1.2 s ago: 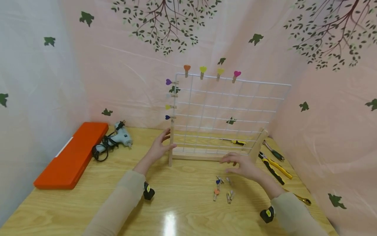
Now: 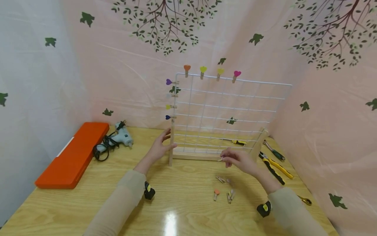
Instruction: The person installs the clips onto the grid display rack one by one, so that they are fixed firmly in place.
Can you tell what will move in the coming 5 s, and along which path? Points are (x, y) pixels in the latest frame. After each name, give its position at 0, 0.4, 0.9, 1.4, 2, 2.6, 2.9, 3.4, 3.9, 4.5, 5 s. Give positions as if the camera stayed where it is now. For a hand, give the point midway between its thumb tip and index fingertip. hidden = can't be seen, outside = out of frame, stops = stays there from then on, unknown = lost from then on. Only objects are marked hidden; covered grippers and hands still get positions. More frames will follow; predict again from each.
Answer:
navy heart clip: (223, 159) (238, 132) (261, 77) (256, 76) stops
white heart clip: (220, 179) (220, 179) (220, 179) (220, 179) (220, 179) (220, 179) (220, 179) (219, 178) (219, 179) (231, 142) (264, 91)
right hand: (223, 158) (239, 129) (264, 74) (259, 69) (254, 72) (239, 120) (227, 157) (220, 178) (220, 178) (231, 143) (267, 87)

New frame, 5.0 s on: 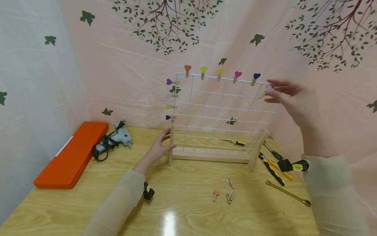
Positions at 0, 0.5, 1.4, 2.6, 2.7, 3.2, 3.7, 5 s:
white heart clip: (266, 92) (277, 72) (271, 80) stops
white heart clip: (230, 183) (230, 183) (230, 183) (229, 182) (229, 181) (230, 176) (252, 141) (287, 82)
right hand: (269, 88) (280, 67) (276, 73) (227, 182) (227, 182) (232, 176) (250, 141) (289, 77)

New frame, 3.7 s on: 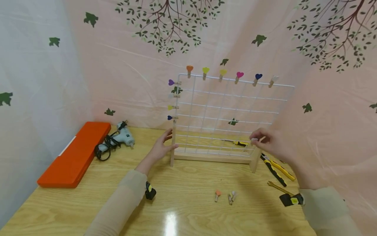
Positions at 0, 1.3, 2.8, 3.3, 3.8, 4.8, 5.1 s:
white heart clip: (253, 142) (289, 82) stops
orange heart clip: (217, 195) (217, 195) (217, 195) (217, 195) (215, 195) (231, 152) (255, 130)
right hand: (251, 141) (291, 77) (219, 171) (217, 191) (215, 193) (232, 153) (259, 131)

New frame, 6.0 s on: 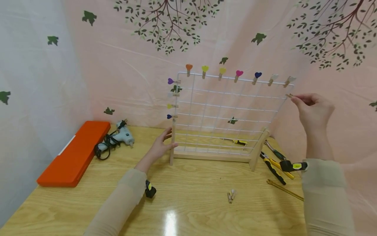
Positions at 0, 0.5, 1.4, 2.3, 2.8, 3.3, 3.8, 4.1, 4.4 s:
pale blue heart clip: (233, 194) (233, 194) (233, 194) (234, 185) (263, 140) (288, 115) (284, 109) stops
right hand: (294, 97) (295, 97) (234, 181) (235, 183) (263, 141) (287, 117) (284, 111) (283, 111) (286, 112)

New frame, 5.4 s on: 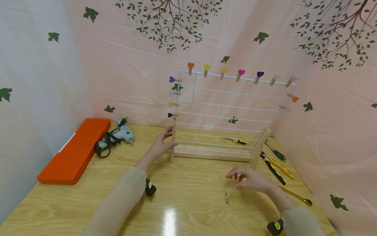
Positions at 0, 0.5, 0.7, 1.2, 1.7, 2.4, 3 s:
yellow heart clip: (227, 197) (227, 197) (227, 197) (235, 170) (265, 134) (281, 124) (275, 121)
right hand: (231, 181) (226, 194) (227, 195) (237, 168) (268, 138) (284, 124) (279, 122)

